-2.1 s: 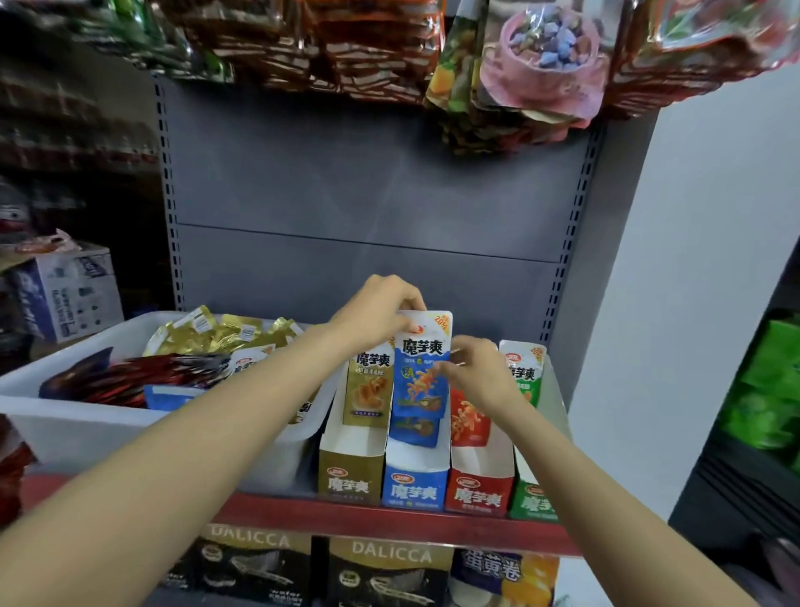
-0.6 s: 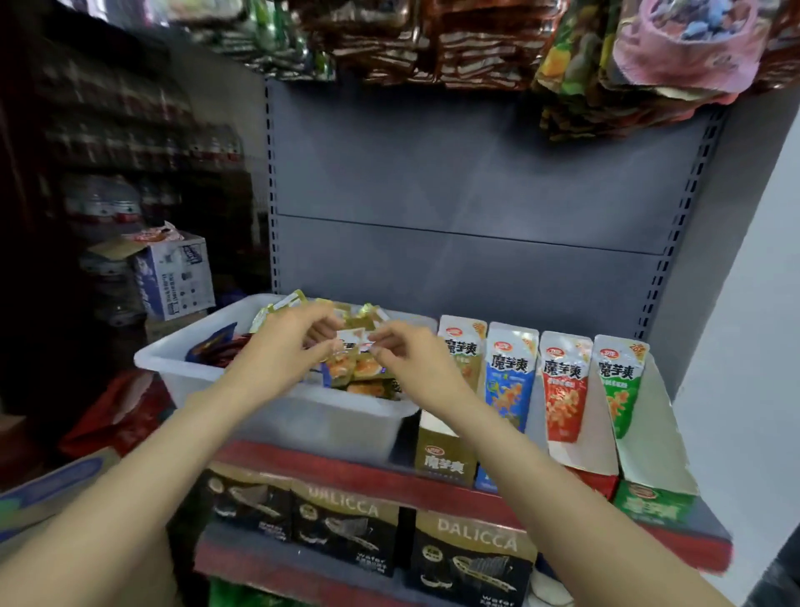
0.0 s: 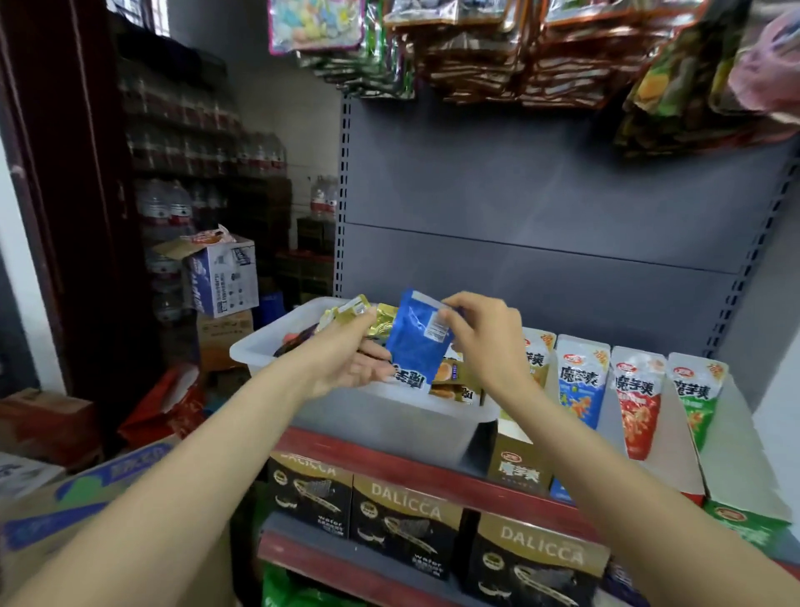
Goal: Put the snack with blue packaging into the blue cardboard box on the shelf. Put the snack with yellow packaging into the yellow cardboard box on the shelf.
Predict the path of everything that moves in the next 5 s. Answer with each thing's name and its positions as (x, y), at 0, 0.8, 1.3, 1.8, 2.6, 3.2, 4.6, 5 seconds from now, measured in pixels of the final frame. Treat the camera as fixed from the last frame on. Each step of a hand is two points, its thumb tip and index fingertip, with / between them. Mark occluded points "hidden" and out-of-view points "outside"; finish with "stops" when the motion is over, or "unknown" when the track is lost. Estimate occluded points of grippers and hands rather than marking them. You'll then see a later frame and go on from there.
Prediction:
blue snack packet: (418, 340) (566, 343) (615, 347) (595, 381) (586, 402) stops
yellow snack packet: hidden (416, 358) (416, 358) (416, 358) (416, 358) (401, 358) (543, 330) (536, 363)
left hand: (380, 307)/(388, 356) (535, 346)/(535, 326) (586, 342)/(583, 332) (559, 356)/(562, 350) (524, 333)/(532, 325) (373, 356)/(359, 356) (524, 296)/(527, 282) (519, 325)/(525, 317)
right hand: (443, 306)/(435, 313) (580, 353)/(572, 307) (618, 358)/(627, 349) (604, 349)/(610, 335) (551, 342)/(538, 328) (414, 359)/(416, 336) (552, 332)/(555, 327) (548, 327)/(550, 327)

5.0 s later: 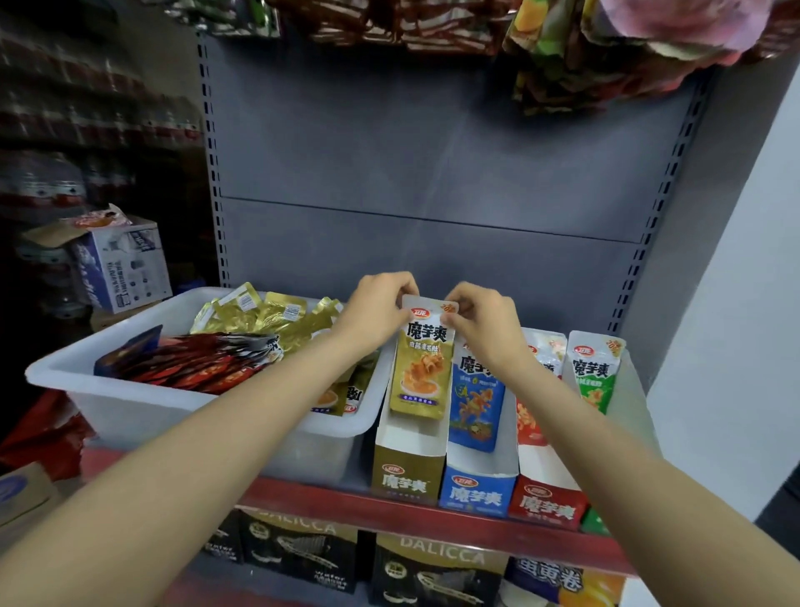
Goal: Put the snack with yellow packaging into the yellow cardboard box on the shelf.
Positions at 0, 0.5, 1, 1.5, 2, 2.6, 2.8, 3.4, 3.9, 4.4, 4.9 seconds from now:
blue snack packet: (128, 352) (128, 352) (128, 352) (111, 330) (90, 302) (311, 337) (408, 327) (512, 345) (488, 391) (471, 389) (471, 389)
yellow snack packet: (424, 357) (424, 360) (416, 381) stops
left hand: (411, 311)/(416, 303) (409, 303)/(416, 306) (404, 306)/(406, 290) (153, 331)/(138, 301) (90, 268)/(111, 270) (313, 314)/(319, 260) (379, 306)/(378, 301) (488, 311)/(491, 270) (474, 321)/(478, 319) (423, 310)/(422, 310) (301, 384)/(304, 356)
right hand: (443, 312)/(445, 312) (450, 306)/(443, 304) (440, 312)/(432, 296) (228, 331)/(231, 299) (163, 294)/(183, 257) (334, 318)/(337, 321) (433, 319)/(447, 314) (524, 299)/(522, 306) (501, 331)/(496, 328) (462, 325)/(457, 314) (312, 385)/(329, 346)

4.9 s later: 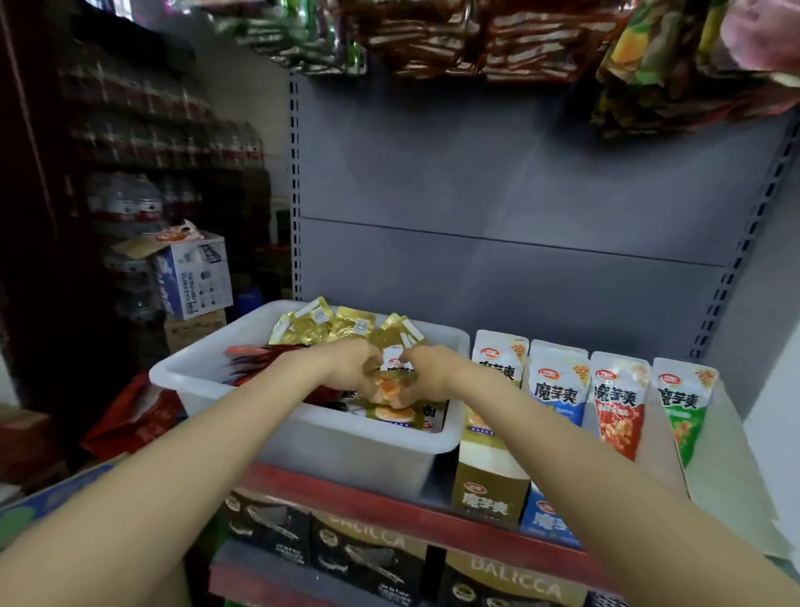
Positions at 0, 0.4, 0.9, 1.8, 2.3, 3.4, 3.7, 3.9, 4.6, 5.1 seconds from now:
yellow snack packet: (392, 379) (409, 346) (545, 336) (543, 336) (534, 349) (495, 386) stops
yellow snack packet: (392, 412) (392, 412) (392, 412) (392, 412) (392, 412) (392, 412) (397, 387) (396, 383) (472, 314) (521, 342)
left hand: (379, 397)/(378, 369) (397, 351)/(394, 317) (511, 329)/(485, 286) (490, 315)/(496, 266) (492, 322)/(500, 286) (375, 347)/(380, 346) (357, 378)/(346, 355) (353, 360)/(351, 354) (461, 281)/(452, 276) (500, 311)/(496, 310)
right hand: (391, 399)/(402, 362) (414, 350)/(423, 333) (536, 354)/(545, 337) (523, 344)/(533, 337) (531, 322)/(539, 277) (421, 352)/(418, 328) (383, 397)/(398, 344) (400, 368)/(409, 335) (488, 310)/(489, 304) (531, 342)/(538, 343)

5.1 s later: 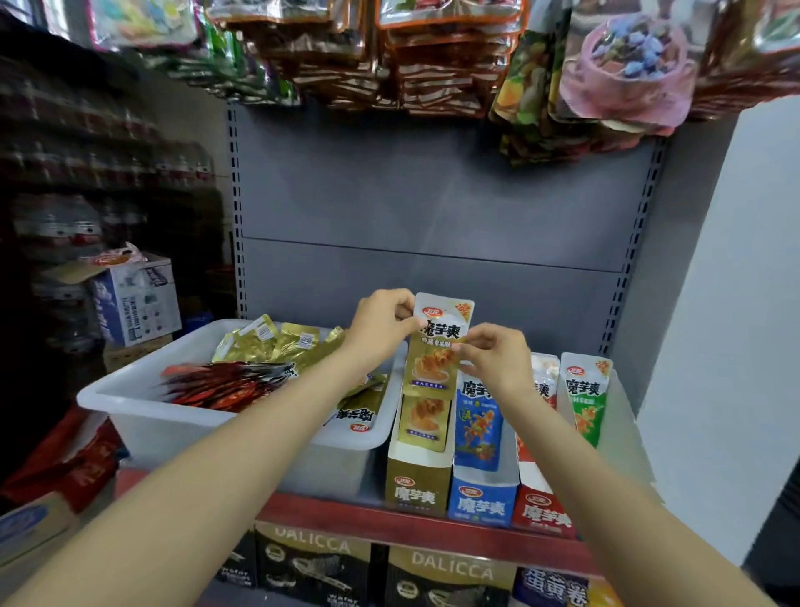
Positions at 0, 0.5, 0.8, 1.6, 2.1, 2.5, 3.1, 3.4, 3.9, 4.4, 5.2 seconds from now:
yellow snack packet: (438, 344) (427, 385) (426, 401) (417, 404) (417, 404) (417, 404) (417, 404) (417, 404) hidden hidden hidden
yellow snack packet: hidden (323, 357) (323, 357) (314, 361) (312, 350) (357, 318) (427, 346) (431, 354) (426, 398) (422, 406) (418, 421)
left hand: (423, 318)/(420, 318) (410, 342)/(417, 327) (410, 345)/(421, 338) (301, 386)/(295, 354) (300, 357)/(295, 343) (353, 317)/(338, 311) (423, 336)/(418, 275) (429, 346)/(434, 289) (417, 354)/(425, 342) (411, 354)/(419, 344) (299, 383)/(298, 367)
right hand: (452, 345)/(456, 345) (446, 347)/(445, 350) (450, 356)/(443, 342) (334, 360)/(323, 339) (353, 343)/(347, 340) (387, 330)/(374, 335) (424, 381)/(449, 292) (440, 362)/(466, 290) (453, 343)/(441, 341) (449, 346)/(443, 342) (352, 392)/(349, 386)

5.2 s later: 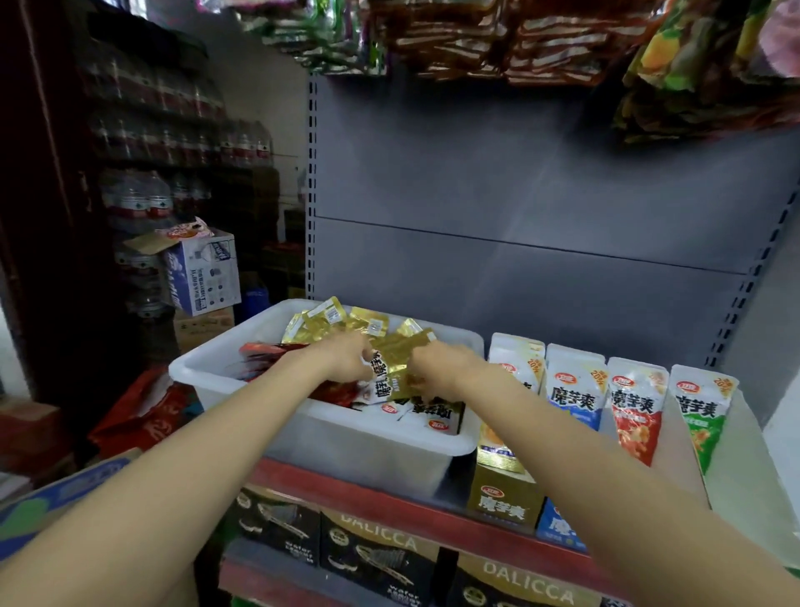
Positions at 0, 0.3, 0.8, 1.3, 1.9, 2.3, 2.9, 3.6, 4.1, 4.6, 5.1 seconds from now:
yellow snack packet: (398, 363) (397, 354) (428, 314) (527, 359) (518, 399) (511, 417) (508, 431) stops
yellow snack packet: hidden hidden hidden hidden (453, 369) (453, 369) (453, 369) (380, 356) (460, 314) (555, 356) (583, 379)
left hand: (373, 372)/(370, 354) (375, 327)/(370, 337) (434, 304)/(433, 313) (520, 331)/(519, 314) (507, 351)/(504, 340) (500, 360)/(499, 359) (412, 340)/(425, 340) (355, 358)/(350, 364) (472, 350)/(465, 312) (501, 315)/(492, 283) (506, 320)/(502, 319)
right hand: (427, 387)/(423, 379) (456, 331)/(440, 335) (449, 342)/(452, 340) (538, 360)/(545, 352) (539, 361)/(538, 354) (546, 363)/(532, 355) (486, 352)/(466, 340) (402, 364)/(412, 374) (466, 291)/(459, 316) (525, 337)/(529, 277) (550, 352)/(558, 314)

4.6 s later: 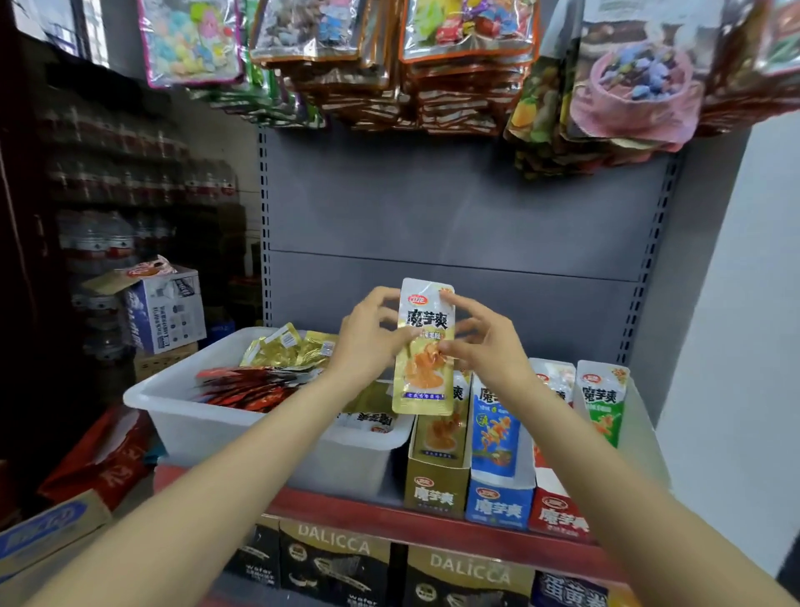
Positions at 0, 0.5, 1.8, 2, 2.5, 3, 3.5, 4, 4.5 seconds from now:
yellow snack packet: (425, 347) (461, 366) (408, 395) (408, 395) (408, 395) (408, 395) (408, 395) (408, 395) hidden
yellow snack packet: hidden hidden (344, 366) (320, 375) (324, 380) (352, 330) (433, 344) (447, 350) (441, 415)
left hand: (418, 325)/(410, 299) (427, 330)/(423, 328) (325, 369)/(319, 351) (305, 386)/(296, 351) (302, 384)/(287, 376) (314, 340)/(314, 337) (410, 341)/(411, 303) (430, 342)/(428, 331) (423, 368)/(428, 357)
right hand: (441, 342)/(441, 292) (467, 355)/(471, 322) (373, 350)/(370, 335) (333, 377)/(329, 338) (347, 380)/(348, 376) (367, 326)/(358, 335) (447, 343)/(458, 282) (461, 353)/(468, 341) (461, 368)/(463, 366)

